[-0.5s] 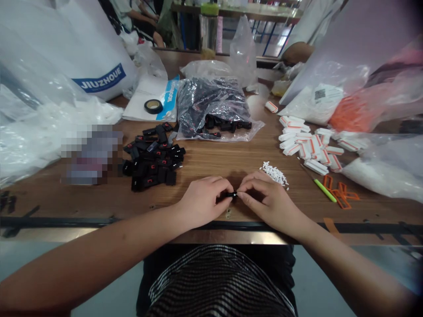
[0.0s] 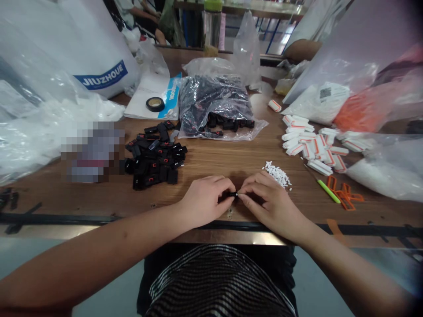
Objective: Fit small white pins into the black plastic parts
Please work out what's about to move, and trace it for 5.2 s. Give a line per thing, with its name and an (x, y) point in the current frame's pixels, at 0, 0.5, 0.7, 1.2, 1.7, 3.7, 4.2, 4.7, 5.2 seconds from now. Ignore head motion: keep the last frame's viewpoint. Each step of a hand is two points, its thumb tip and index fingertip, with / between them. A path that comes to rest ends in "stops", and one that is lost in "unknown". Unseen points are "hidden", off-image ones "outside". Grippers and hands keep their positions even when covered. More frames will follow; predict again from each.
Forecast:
black plastic part: (229, 195) (229, 194) (229, 195) (229, 173) stops
black plastic part: hidden hidden hidden (233, 122) (248, 170) (233, 199) (233, 199) (230, 197) (229, 197)
left hand: (232, 198)/(233, 196) (230, 197)/(233, 196) (230, 196)/(232, 195) (226, 177)/(227, 174) (225, 182)/(229, 171) (236, 203)/(235, 199) (231, 203)/(235, 199) stops
right hand: (242, 195)/(240, 198) (241, 200)/(234, 198) (244, 199)/(238, 197) (231, 123)/(235, 122) (243, 172)/(246, 165) unknown

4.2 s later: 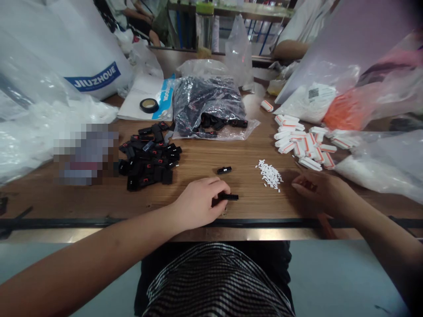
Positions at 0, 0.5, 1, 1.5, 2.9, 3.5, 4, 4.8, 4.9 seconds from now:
small white pin: hidden hidden hidden hidden (263, 159) (233, 195) (232, 196) hidden hidden
right hand: (295, 185)/(297, 187) (236, 194)/(236, 197) (237, 200)/(232, 200) (266, 163)/(265, 167) (265, 162)/(265, 165) (238, 194)/(239, 198) (236, 197)/(235, 201) (235, 199)/(232, 199) (236, 197)/(231, 192)

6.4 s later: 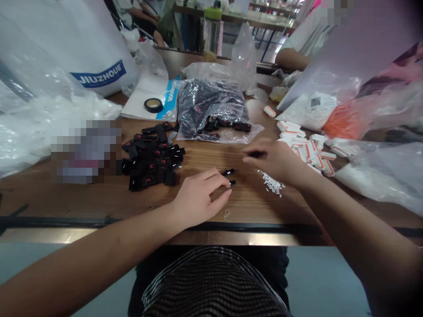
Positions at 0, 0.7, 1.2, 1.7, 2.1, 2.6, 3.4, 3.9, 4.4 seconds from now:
black plastic part: (255, 154) (241, 217) (235, 217) (238, 200) (238, 200) (238, 200) (238, 200) (237, 202) (237, 210)
left hand: (229, 191)/(229, 191) (238, 221)/(244, 222) (235, 221)/(238, 218) (232, 199)/(232, 196) (226, 193)/(227, 189) (224, 179)/(225, 183) (234, 209)/(240, 194) (234, 206)/(238, 200) (230, 211)/(240, 199)
right hand: (242, 159)/(238, 154) (242, 233)/(223, 193) (284, 182)/(283, 184) stops

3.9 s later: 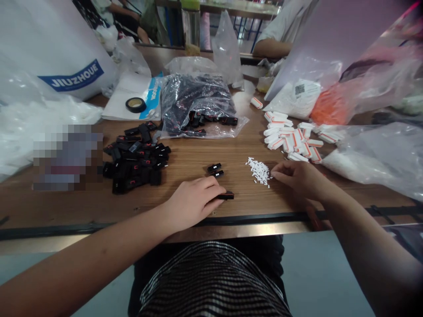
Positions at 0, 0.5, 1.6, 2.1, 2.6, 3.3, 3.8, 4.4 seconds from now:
black plastic part: (224, 196) (224, 204) (233, 204) (213, 201) (213, 198) (212, 198) (213, 198) (218, 198)
small white pin: hidden hidden hidden (256, 182) (221, 197) stops
left hand: (221, 200)/(225, 194) (217, 206)/(227, 193) (240, 211)/(240, 204) (214, 203)/(216, 201) stops
right hand: (271, 174)/(273, 178) (272, 174)/(273, 177) (272, 174)/(274, 177) (258, 180)/(259, 184) (225, 198)/(226, 201) (223, 199)/(223, 201) (226, 202)/(220, 198) (232, 199)/(224, 195)

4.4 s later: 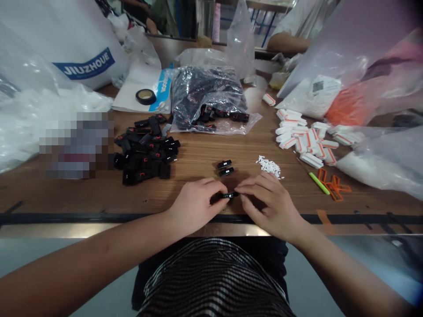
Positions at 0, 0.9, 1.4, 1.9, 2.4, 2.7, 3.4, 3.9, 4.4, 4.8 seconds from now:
black plastic part: (228, 195) (227, 193) (227, 194) (227, 194) (227, 194) (228, 195) (224, 195) (225, 196) (230, 187) (230, 185)
small white pin: hidden hidden (293, 176) (280, 182) (263, 189) (252, 194) (230, 195) (231, 195) hidden hidden
left hand: (226, 199)/(227, 196) (225, 198)/(225, 196) (226, 198)/(225, 195) (226, 198)/(225, 195) (226, 198)/(226, 196) (226, 199)/(226, 195) (225, 199)/(226, 196) (226, 199)/(226, 196) (227, 199)/(226, 188) (219, 184)/(215, 185)
right hand: (244, 197)/(235, 193) (283, 179)/(281, 182) (297, 172)/(295, 174) (297, 174)/(299, 180) (299, 174)/(299, 177) (266, 189)/(267, 189) (236, 198)/(232, 196) (238, 200)/(233, 194) (237, 190)/(235, 189) (247, 133)/(242, 135)

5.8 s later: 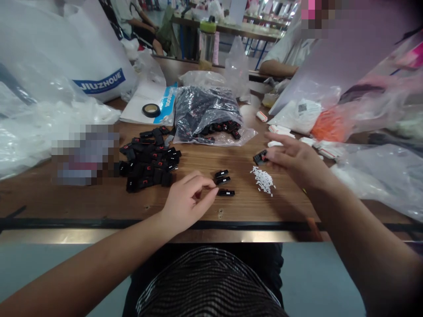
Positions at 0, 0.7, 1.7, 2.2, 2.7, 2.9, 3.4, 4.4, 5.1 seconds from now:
black plastic part: (260, 158) (239, 216) (226, 209) (222, 212) stops
small white pin: hidden hidden (262, 192) (229, 210) (229, 210) (228, 210) (228, 210) (228, 210) hidden
left hand: (216, 191)/(216, 192) (229, 225)/(235, 218) (222, 213)/(227, 208) stops
right hand: (265, 153)/(262, 135) (253, 208)/(246, 202) (264, 194)/(265, 197) (234, 211)/(234, 213) (233, 214)/(228, 213) (235, 217)/(226, 214) (275, 195)/(273, 196) (277, 197)/(273, 196) (235, 212)/(234, 215)

